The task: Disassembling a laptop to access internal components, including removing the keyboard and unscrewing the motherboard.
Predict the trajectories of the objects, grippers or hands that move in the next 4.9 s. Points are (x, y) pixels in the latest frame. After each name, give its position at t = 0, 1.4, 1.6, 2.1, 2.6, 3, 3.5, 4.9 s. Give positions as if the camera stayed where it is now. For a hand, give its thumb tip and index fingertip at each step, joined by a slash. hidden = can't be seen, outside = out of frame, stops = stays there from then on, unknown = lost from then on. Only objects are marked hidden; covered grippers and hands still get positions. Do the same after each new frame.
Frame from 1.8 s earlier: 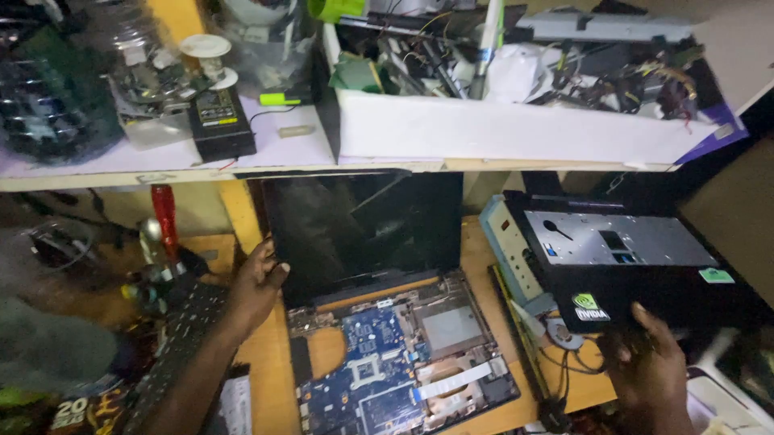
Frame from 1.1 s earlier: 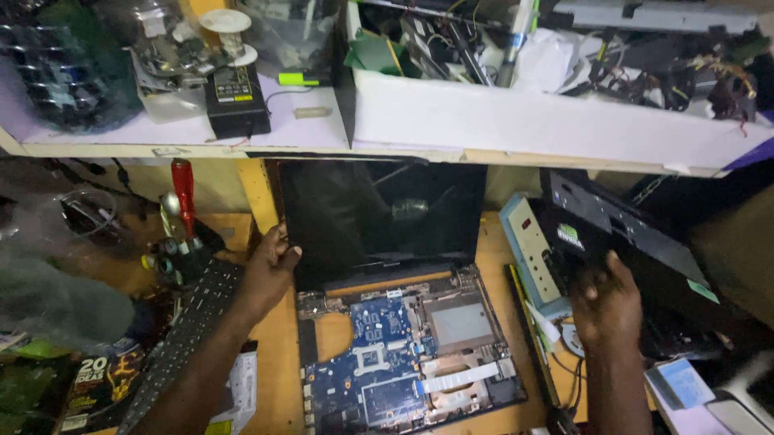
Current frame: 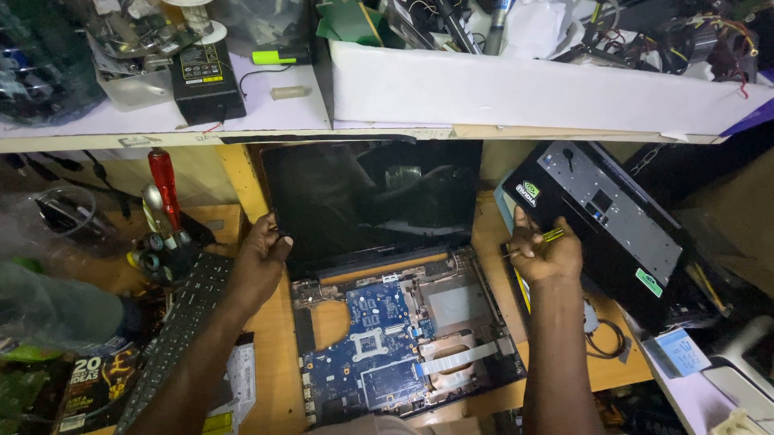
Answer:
black laptop palmrest cover: (599, 230) (665, 233) (699, 253) outside (688, 319) (638, 234) (608, 209) (597, 208)
left hand: (286, 238)/(288, 209) (290, 236)/(283, 219) (291, 237)/(286, 227) (288, 236)/(276, 216) stops
right hand: (560, 222)/(532, 216) (562, 218)/(542, 221) (572, 263)/(543, 293) outside outside (642, 322)/(651, 302) (546, 227)/(573, 233) (544, 249)/(571, 244)

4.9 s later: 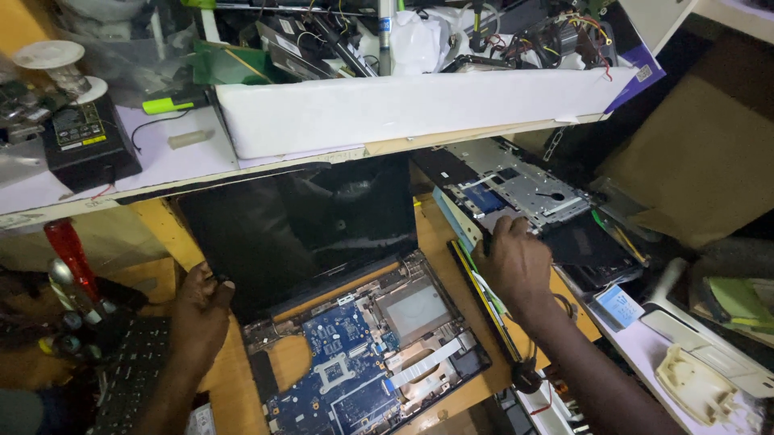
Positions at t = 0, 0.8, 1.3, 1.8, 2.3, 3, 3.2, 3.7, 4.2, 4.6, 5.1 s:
black laptop palmrest cover: (514, 196) (516, 198) (510, 201) (508, 198) (516, 195) (520, 201) (512, 197) (528, 202) (537, 206) (538, 206) (545, 205)
open laptop with exposed motherboard: (336, 297) (335, 293) (339, 300) (333, 287) (327, 271) (329, 275) (333, 279) (343, 280) (338, 283) (341, 279) (334, 281)
left hand: (228, 284)/(212, 262) (230, 277)/(225, 258) (222, 271)/(222, 260) (222, 260)/(215, 240) (221, 233)/(208, 214) (221, 243)/(206, 223) (220, 257)/(204, 237) (226, 262)/(214, 241) (230, 268)/(213, 251) (236, 264)/(223, 239) (232, 266)/(221, 239)
right hand: (478, 241)/(500, 233) (492, 248)/(513, 246) (500, 256)/(520, 253) (493, 251)/(527, 251) (492, 247)/(528, 254) (521, 259)/(543, 259) (524, 257)/(550, 284) (525, 264)/(553, 267) (537, 261)/(574, 263) (561, 243)/(572, 263) (581, 245)/(575, 249)

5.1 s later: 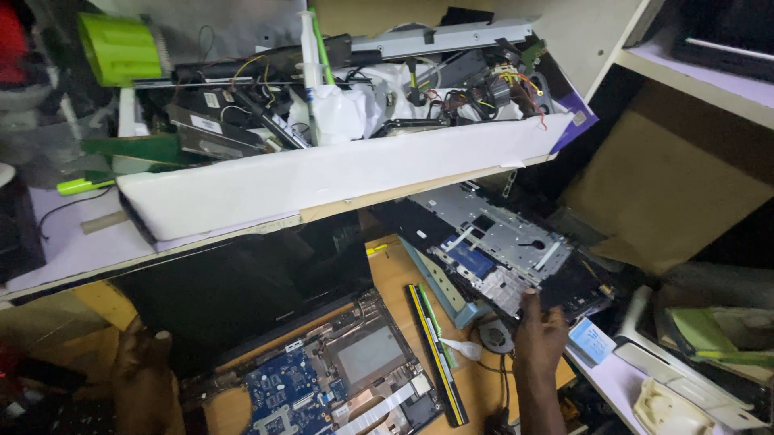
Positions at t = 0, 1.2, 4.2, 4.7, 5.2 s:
left hand: (167, 336)/(156, 307) (170, 331)/(160, 308) (149, 333)/(153, 324) stops
right hand: (532, 289)/(529, 292) (536, 306)/(529, 321) unknown

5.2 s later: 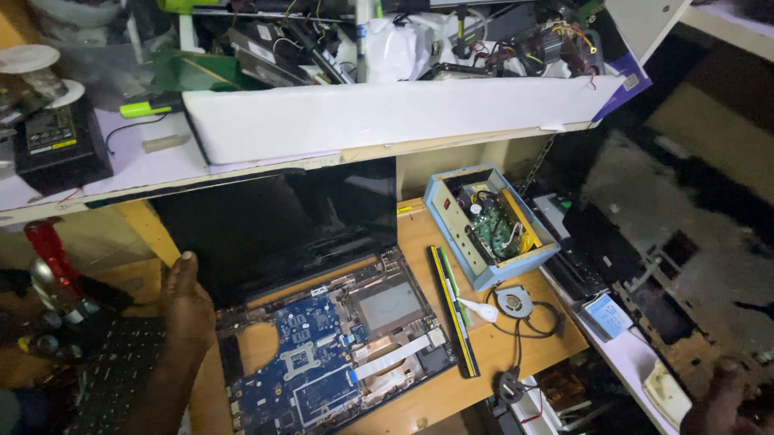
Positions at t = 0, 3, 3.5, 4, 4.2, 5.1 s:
black laptop palmrest cover: hidden (623, 239) (616, 229) (610, 227) (617, 229) hidden

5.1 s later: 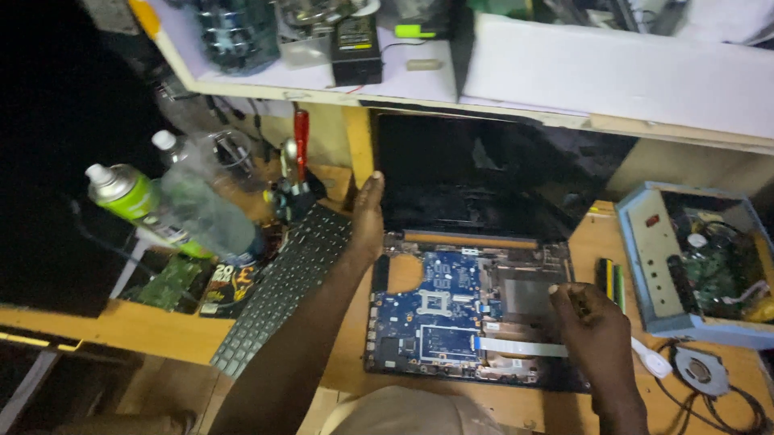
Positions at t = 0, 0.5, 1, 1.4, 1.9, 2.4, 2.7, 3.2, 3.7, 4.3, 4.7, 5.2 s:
open laptop with exposed motherboard: (474, 248) (470, 250) (471, 249) (472, 249) (472, 251) (471, 249) (469, 249) (459, 243) (469, 246) (467, 246) (458, 244) (460, 241)
small yellow and black screwdriver: (577, 302) (558, 296) (575, 303) (581, 309) (587, 318) (595, 326) (486, 290) (469, 246) (574, 222) (573, 228) (502, 230) (407, 233)
left hand: (379, 180)/(375, 173) (376, 179)/(379, 173) (378, 187)/(379, 175) (383, 196)/(377, 183) (382, 196)/(380, 183) (376, 195)/(380, 180) (375, 198)/(377, 185) (373, 196)/(377, 183) (382, 206)/(387, 189) (374, 214)/(385, 204) (373, 213)/(382, 200) (374, 213)/(380, 199)
right hand: (556, 291)/(553, 295) (544, 284)/(547, 279) (560, 292)/(563, 290) (605, 327)/(621, 328) (622, 336)/(647, 356) (581, 316)/(581, 309) (472, 281)/(466, 274) (453, 240)/(463, 235) (563, 228)/(561, 214) (562, 227)/(564, 221) (576, 230)/(571, 240) (412, 226)/(408, 224)

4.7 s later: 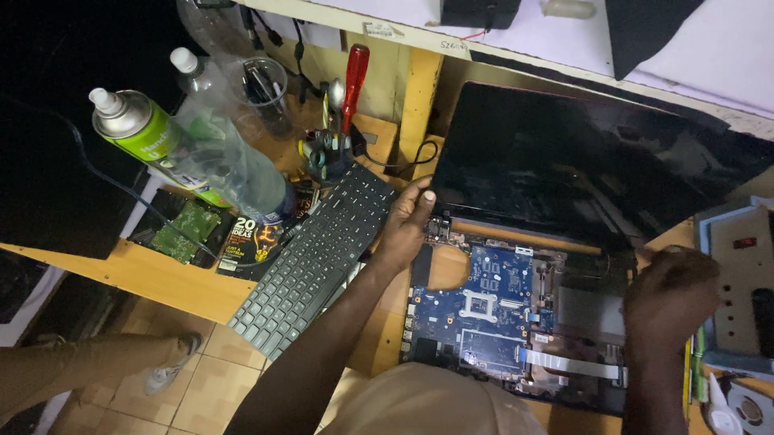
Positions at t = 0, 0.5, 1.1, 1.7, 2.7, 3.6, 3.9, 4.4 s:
small yellow and black screwdriver: (582, 237) (472, 226) (468, 223) hidden hidden (466, 218) (470, 222) (472, 226)
right hand: (671, 250)/(656, 258) (481, 220)/(473, 216) (469, 216)/(461, 215) (449, 230)/(458, 228) (445, 222)/(448, 216) (454, 229)/(455, 215) (457, 224)/(456, 213) (461, 231)/(462, 213)

